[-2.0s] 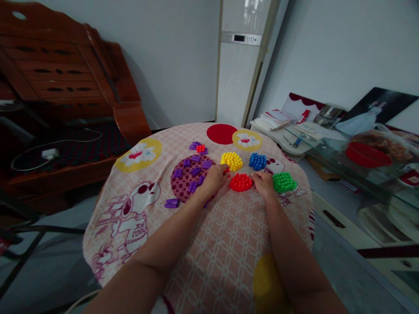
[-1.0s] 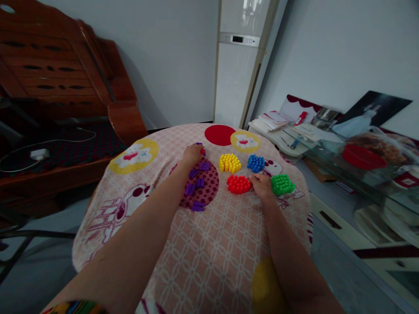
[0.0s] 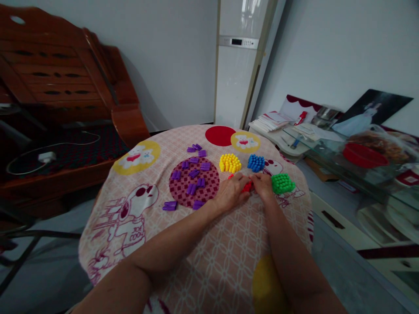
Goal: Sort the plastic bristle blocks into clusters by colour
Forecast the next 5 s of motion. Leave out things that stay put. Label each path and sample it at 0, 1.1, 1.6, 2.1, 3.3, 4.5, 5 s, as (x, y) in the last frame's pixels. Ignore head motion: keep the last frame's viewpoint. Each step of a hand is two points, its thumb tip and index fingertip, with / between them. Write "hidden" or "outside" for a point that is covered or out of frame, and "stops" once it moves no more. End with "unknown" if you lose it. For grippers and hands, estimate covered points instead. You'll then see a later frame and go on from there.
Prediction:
purple bristle block: hidden hidden hidden (228, 198) (244, 204) stops
purple bristle block: hidden hidden hidden (221, 194) (226, 203) hidden hidden
bunch of purple bristle blocks: (194, 148) (202, 174) (204, 185) hidden hidden hidden hidden
left hand: (248, 190)/(248, 184) (207, 176)/(207, 173) (206, 186)/(210, 179) (226, 203)/(227, 196) (225, 197)/(226, 194) (187, 180)/(187, 176) (185, 178)/(186, 175)
right hand: (250, 176)/(249, 181) (260, 174)/(256, 178) (222, 201)/(228, 210) (229, 204)/(226, 195) (247, 203)/(248, 210) (253, 201)/(254, 214) (252, 200)/(254, 214)

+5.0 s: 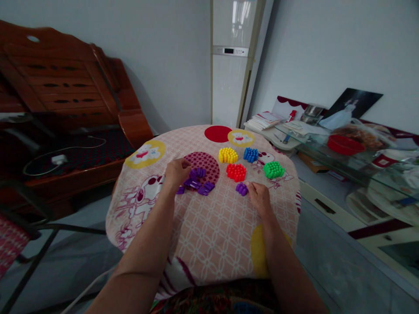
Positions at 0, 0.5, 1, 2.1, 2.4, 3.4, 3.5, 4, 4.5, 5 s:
purple bristle block: (183, 163) (183, 163) (187, 166) (236, 187) (238, 186) hidden hidden hidden hidden hidden
left hand: (190, 168)/(190, 166) (191, 177)/(190, 181) (188, 169)/(191, 163) (235, 192)/(239, 189) (236, 191)/(239, 188) (223, 191)/(233, 190) (224, 193)/(236, 191) (224, 189)/(230, 186) (231, 197)/(237, 189) (231, 197)/(239, 188)

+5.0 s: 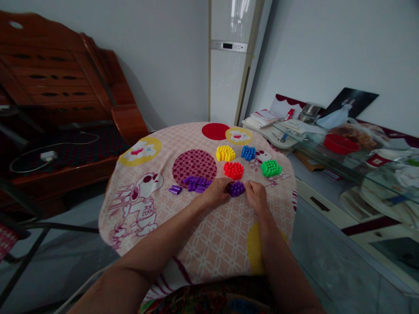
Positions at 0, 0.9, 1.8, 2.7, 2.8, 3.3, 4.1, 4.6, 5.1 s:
purple bristle block: hidden (212, 185) (212, 185) (215, 185) (220, 189) (223, 180) (237, 185) (247, 189) hidden
left hand: (228, 195)/(236, 186) (204, 180)/(204, 176) (244, 196)/(245, 196) (219, 186)/(219, 186) (223, 185)/(223, 186) (226, 180)/(229, 177) (246, 190)/(249, 191) (243, 184)/(244, 184) (200, 181)/(200, 178)
right hand: (245, 182)/(247, 193) (246, 181)/(248, 192) (249, 179)/(245, 188) (249, 180)/(248, 191) (248, 180)/(249, 192) (248, 180)/(248, 192) (254, 177)/(248, 188) stops

